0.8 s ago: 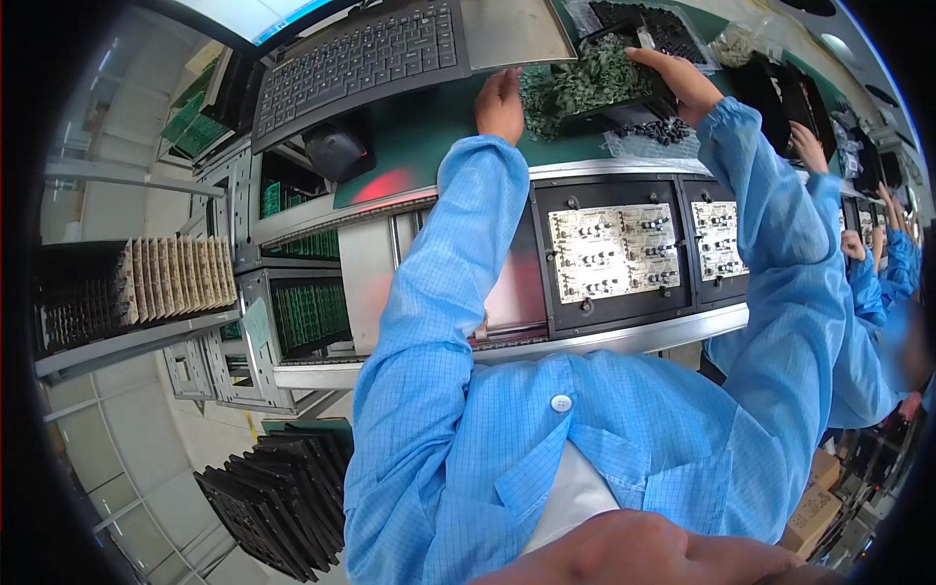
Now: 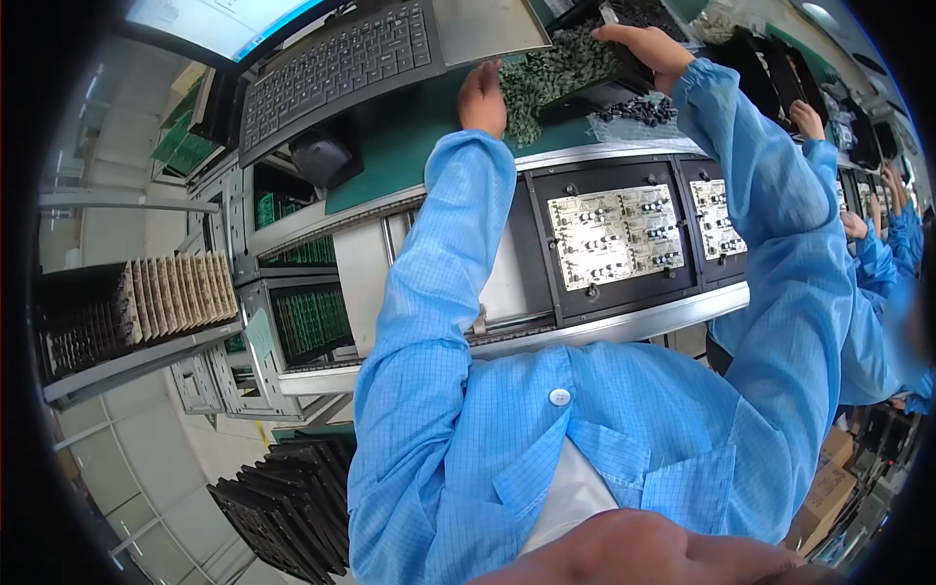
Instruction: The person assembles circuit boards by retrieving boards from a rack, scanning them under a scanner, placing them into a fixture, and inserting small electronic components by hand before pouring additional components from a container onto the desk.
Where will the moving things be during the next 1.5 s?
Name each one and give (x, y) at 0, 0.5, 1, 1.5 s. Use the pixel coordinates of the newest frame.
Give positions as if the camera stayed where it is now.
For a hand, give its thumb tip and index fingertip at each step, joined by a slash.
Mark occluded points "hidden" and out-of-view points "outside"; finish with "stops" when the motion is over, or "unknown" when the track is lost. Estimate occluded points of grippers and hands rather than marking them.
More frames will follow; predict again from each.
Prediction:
black bin of green components: (588, 67) (616, 80) (613, 75) (583, 66)
left hand: (488, 62)/(497, 60) (486, 65)/(494, 67) (518, 85)/(508, 67) (485, 72)/(488, 69)
right hand: (600, 34)/(599, 46) (670, 78)/(655, 79) (666, 73)/(650, 72) (625, 52)/(612, 56)

